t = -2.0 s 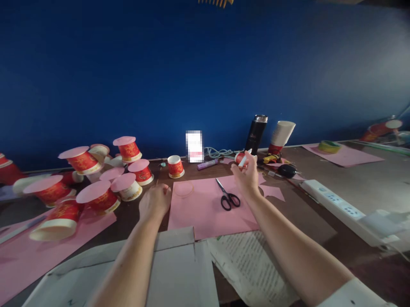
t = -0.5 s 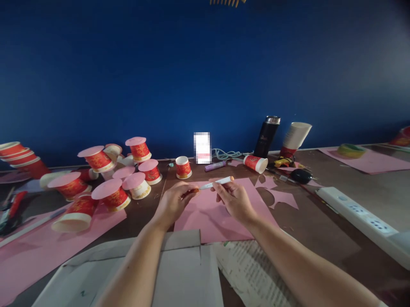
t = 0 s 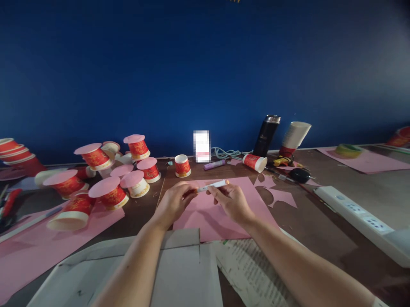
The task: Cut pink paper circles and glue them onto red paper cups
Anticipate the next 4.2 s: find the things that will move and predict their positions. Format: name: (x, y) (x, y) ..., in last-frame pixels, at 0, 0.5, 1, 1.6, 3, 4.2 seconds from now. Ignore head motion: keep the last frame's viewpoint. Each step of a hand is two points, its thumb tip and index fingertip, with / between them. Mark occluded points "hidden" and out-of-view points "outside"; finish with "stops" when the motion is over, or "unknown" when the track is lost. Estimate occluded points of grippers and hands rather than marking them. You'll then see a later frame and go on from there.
white marker with orange end: (213, 185) (215, 183) (180, 175) (168, 187) (168, 187) hidden
black-handled scissors: (234, 203) (234, 203) (234, 203) (228, 195) (211, 181) (209, 188)
pink paper sheet with traced circle: (213, 212) (213, 212) (213, 212) (213, 212) (212, 210) (150, 149)
left hand: (197, 193)/(197, 192) (204, 196)/(202, 198) (172, 188)/(172, 189) (185, 196)/(180, 195) (188, 198)/(187, 193) (181, 177)/(178, 175)
right hand: (209, 186)/(210, 198) (211, 182)/(211, 195) (232, 193)/(235, 190) (231, 198)/(231, 194) (221, 183)/(218, 175) (212, 180)/(210, 185)

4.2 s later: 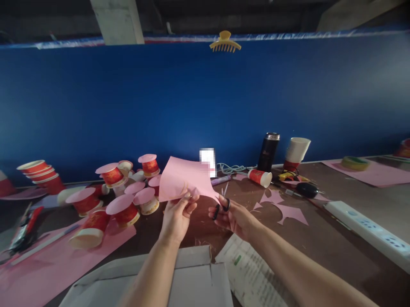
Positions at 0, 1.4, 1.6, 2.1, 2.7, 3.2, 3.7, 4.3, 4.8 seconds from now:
black-handled scissors: (222, 205) (242, 192) (223, 208) (215, 212) (216, 211) stops
pink paper sheet with traced circle: (187, 179) (185, 180) (179, 177) (176, 178) (178, 180) stops
left hand: (191, 194)/(188, 192) (177, 188)/(175, 180) (168, 186)/(165, 177) (168, 189)/(169, 182) (172, 190)/(173, 182) stops
right hand: (219, 197)/(218, 201) (235, 186)/(236, 188) (218, 203)/(215, 202) (210, 213)/(207, 212) (211, 210)/(208, 211) stops

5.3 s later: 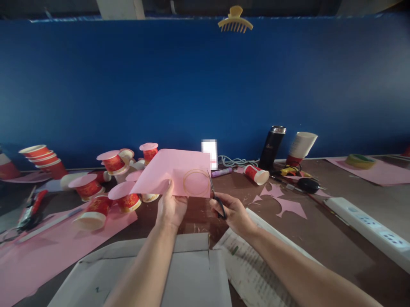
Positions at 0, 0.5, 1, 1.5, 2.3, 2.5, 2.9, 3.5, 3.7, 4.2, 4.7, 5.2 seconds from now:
pink paper sheet with traced circle: (176, 172) (174, 172) (176, 173) (176, 173) (175, 172) (174, 173) (175, 172) (176, 173) (176, 173) (186, 177) (189, 177) (190, 178)
left hand: (172, 178)/(175, 172) (189, 184)/(185, 180) (194, 187)/(187, 180) (193, 188)/(187, 181) (190, 186)/(184, 180) (190, 186)/(183, 179) (189, 185)/(183, 179) (187, 184)/(181, 178) (186, 183)/(180, 178) (192, 186)/(185, 178) (190, 185)/(184, 178) (188, 184)/(183, 177)
right hand: (211, 200)/(211, 205) (207, 204)/(207, 207) (210, 200)/(206, 201) (210, 201)/(205, 201) (209, 202)/(206, 202) (210, 204)/(209, 207) (209, 206)/(208, 206) (208, 207)/(206, 208) (206, 208)/(204, 208) (208, 205)/(210, 211) (209, 205)/(214, 212) (208, 207)/(215, 214)

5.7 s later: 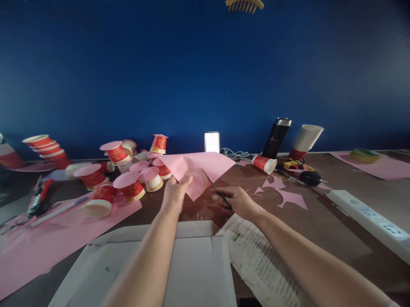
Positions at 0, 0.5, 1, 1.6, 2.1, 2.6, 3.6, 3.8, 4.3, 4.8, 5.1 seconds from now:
pink paper sheet with traced circle: (195, 168) (202, 169) (203, 169) (203, 170) (200, 164) (202, 169) (208, 171) (207, 171) (208, 172) stops
right hand: (212, 196)/(211, 200) (215, 196)/(215, 200) (215, 197)/(218, 202) (215, 198)/(221, 205) (213, 194)/(209, 185) (213, 195)/(208, 189) (218, 197)/(222, 201) (218, 197)/(219, 200) (219, 195)/(222, 203) (218, 196)/(216, 199) (219, 196)/(214, 196)

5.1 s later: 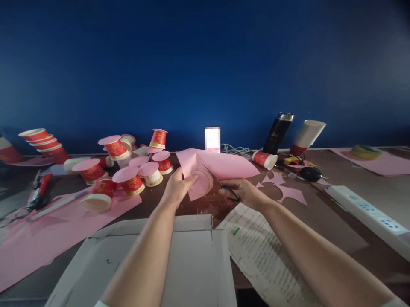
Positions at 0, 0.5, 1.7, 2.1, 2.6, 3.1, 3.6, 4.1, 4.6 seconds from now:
right hand: (219, 191)/(214, 191) (219, 189)/(209, 189) (219, 190)/(227, 200) (220, 192)/(226, 200) (221, 193)/(222, 201) unknown

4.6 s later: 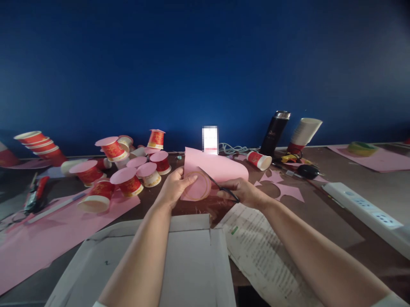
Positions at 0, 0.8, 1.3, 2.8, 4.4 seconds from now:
black-handled scissors: (220, 188) (223, 176) (216, 182) (218, 180) (216, 184)
pink paper sheet with traced circle: (212, 171) (216, 162) (217, 167) (217, 168) (217, 171)
left hand: (199, 175)/(197, 170) (201, 169)/(196, 172) (204, 173)/(205, 175) (205, 175)/(206, 175) (200, 172)/(196, 171)
right hand: (218, 194)/(217, 199) (218, 179)/(218, 185) (211, 187)/(204, 182) (214, 186)/(208, 181) (214, 189)/(212, 194)

